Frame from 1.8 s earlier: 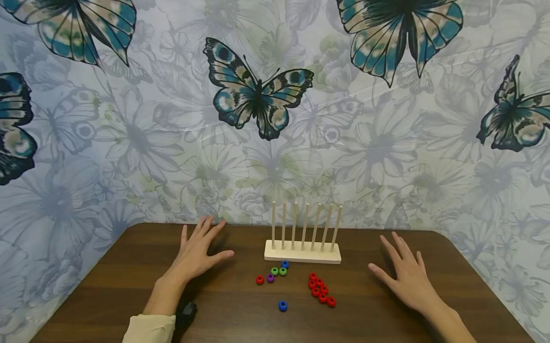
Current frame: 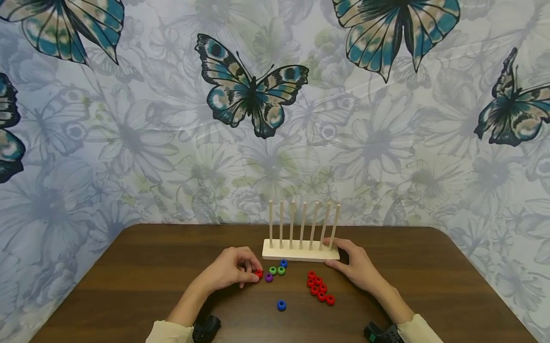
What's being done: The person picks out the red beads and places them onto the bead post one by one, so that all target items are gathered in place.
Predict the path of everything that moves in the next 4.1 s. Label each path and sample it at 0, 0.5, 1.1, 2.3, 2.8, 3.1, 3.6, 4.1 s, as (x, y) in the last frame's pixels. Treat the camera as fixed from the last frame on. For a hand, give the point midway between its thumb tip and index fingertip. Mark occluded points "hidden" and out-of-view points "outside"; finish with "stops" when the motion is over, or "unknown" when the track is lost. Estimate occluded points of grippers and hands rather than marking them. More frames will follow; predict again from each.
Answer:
red bead: (259, 274) (277, 234) (303, 199) hidden (300, 247) stops
red bead: (311, 275) (311, 275) (311, 275) (311, 275) (313, 275) (312, 274) (314, 261) (310, 223)
left hand: (254, 274) (273, 235) (301, 198) (304, 260) (308, 275) (308, 278) (309, 262) (307, 225)

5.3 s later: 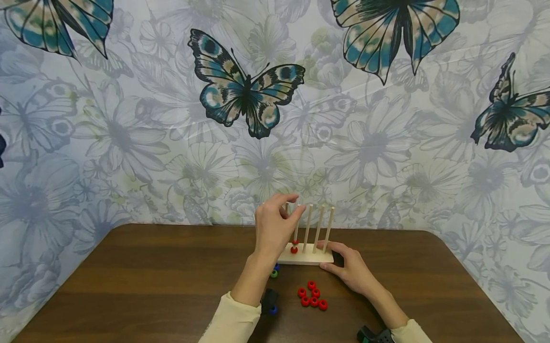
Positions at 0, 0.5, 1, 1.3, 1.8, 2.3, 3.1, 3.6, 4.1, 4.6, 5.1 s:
red bead: (302, 293) (302, 293) (302, 293) (302, 293) (302, 293) (301, 292) (303, 243) (298, 204) (299, 205) (295, 244) (295, 244)
left hand: (296, 202) (291, 210) (283, 230) (291, 247) (298, 289) (296, 295) (301, 245) (296, 205) (297, 204) (296, 209) (295, 241)

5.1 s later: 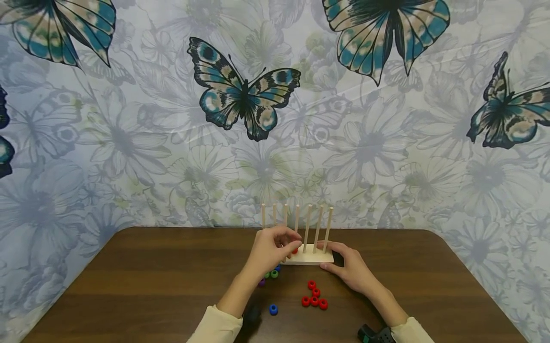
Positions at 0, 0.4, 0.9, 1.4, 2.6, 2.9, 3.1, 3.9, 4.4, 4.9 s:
red bead: (312, 285) (312, 285) (312, 284) (312, 276) (298, 203) (297, 204) (295, 239) stops
left hand: (294, 241) (303, 267) (307, 287) (307, 277) (295, 202) (295, 203) (292, 200) (276, 226) (294, 267) (300, 304)

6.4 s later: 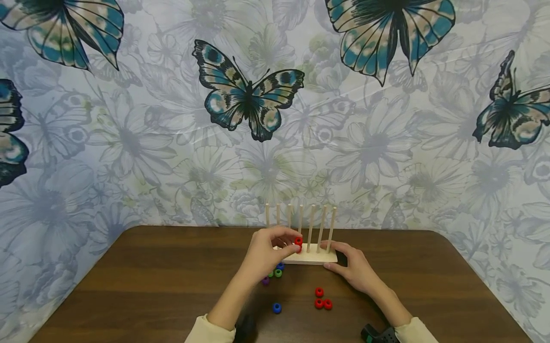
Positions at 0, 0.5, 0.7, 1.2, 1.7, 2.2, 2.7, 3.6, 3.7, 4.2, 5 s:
red bead: (298, 242) (299, 209) (300, 201) (301, 204) (299, 235) stops
red bead: (319, 292) (319, 292) (319, 292) (319, 292) (319, 292) (319, 292) (319, 292) (322, 293) (323, 293) (325, 290) (313, 227)
left hand: (294, 242) (295, 210) (297, 203) (298, 204) (297, 206) (305, 235) (316, 268) (319, 291) (318, 292) (318, 291) (309, 229)

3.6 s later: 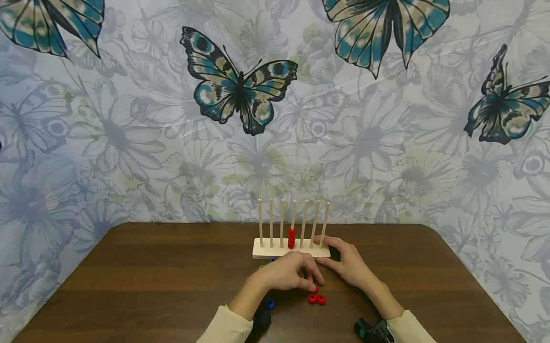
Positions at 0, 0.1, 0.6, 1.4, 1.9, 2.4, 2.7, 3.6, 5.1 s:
red bead: (315, 289) (315, 288) (318, 285) (306, 223) (295, 199) (292, 226) stops
red bead: (312, 298) (312, 298) (312, 298) (312, 298) (312, 298) (312, 298) (312, 298) (312, 298) (310, 254)
left hand: (312, 286) (311, 288) (311, 286) (302, 224) (292, 199) (289, 198) (290, 207) (304, 273) (304, 256)

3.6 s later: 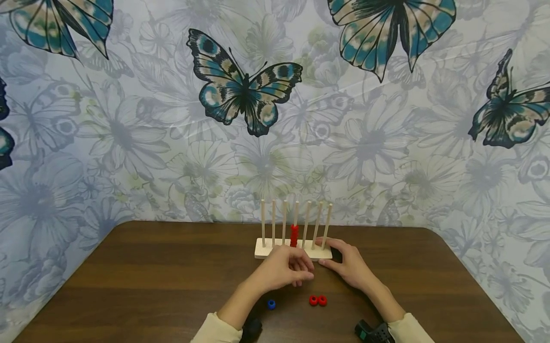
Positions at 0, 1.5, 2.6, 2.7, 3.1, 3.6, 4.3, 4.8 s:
red bead: (313, 300) (312, 256) (297, 200) (296, 200) (295, 221) stops
left hand: (306, 274) (306, 258) (293, 202) (293, 201) (290, 200) (293, 221) (303, 246) (323, 275)

